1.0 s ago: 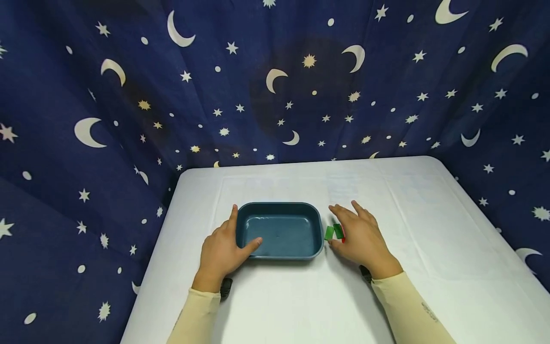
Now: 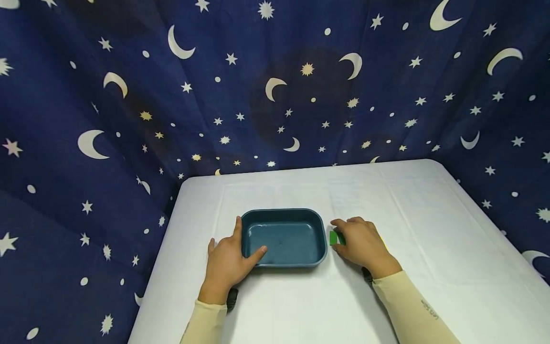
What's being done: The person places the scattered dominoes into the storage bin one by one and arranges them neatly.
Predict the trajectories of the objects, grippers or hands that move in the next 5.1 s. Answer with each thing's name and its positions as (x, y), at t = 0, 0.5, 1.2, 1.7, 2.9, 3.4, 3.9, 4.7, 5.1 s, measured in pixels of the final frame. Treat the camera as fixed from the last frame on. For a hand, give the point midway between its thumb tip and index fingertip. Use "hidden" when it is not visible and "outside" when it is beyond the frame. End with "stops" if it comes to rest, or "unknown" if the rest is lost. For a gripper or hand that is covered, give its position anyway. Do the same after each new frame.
light green domino: (333, 238) (333, 232) (308, 208) (269, 216) (254, 234) stops
right hand: (342, 235) (342, 230) (316, 208) (276, 217) (260, 235) (273, 226) (308, 217) (348, 224) (348, 233)

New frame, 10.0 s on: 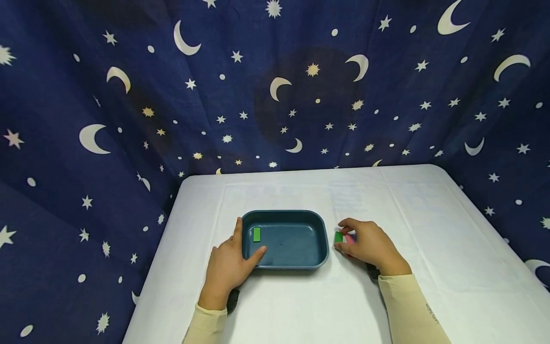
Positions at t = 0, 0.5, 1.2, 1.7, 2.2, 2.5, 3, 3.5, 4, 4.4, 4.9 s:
dark green domino: (339, 237) (338, 235) (337, 233) (336, 232) (336, 229) (336, 227) (336, 223) (335, 220) (330, 221) (325, 223) (318, 220)
right hand: (347, 237) (346, 235) (345, 233) (344, 231) (344, 228) (345, 227) (346, 224) (345, 221) (340, 223) (335, 224) (328, 221)

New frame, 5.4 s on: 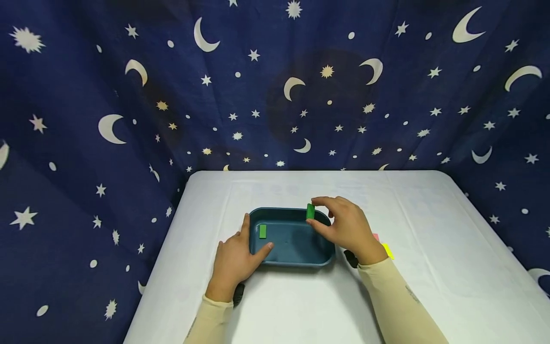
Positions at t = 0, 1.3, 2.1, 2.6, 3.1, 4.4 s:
dark green domino: (310, 212) (269, 227) hidden hidden (265, 230) (269, 231)
right hand: (319, 214) (276, 225) (276, 232) (275, 233) (273, 234) (293, 225)

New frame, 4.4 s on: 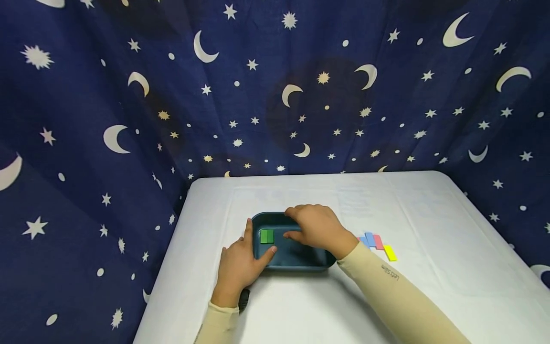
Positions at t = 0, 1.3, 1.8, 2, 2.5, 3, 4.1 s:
right hand: (294, 228) (365, 233) (369, 239) stops

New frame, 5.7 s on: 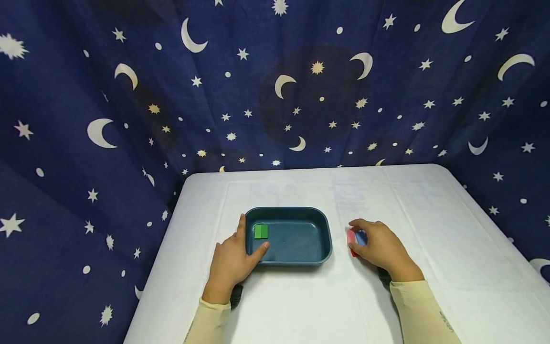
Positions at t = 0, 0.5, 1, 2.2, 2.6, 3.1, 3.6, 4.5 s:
pink domino: (352, 236) (351, 236) (351, 236) (349, 230) (341, 222) (331, 212) (307, 203) (270, 214)
right hand: (360, 234) (360, 233) (359, 233) (357, 227) (349, 219) (339, 207) (314, 199) (277, 211)

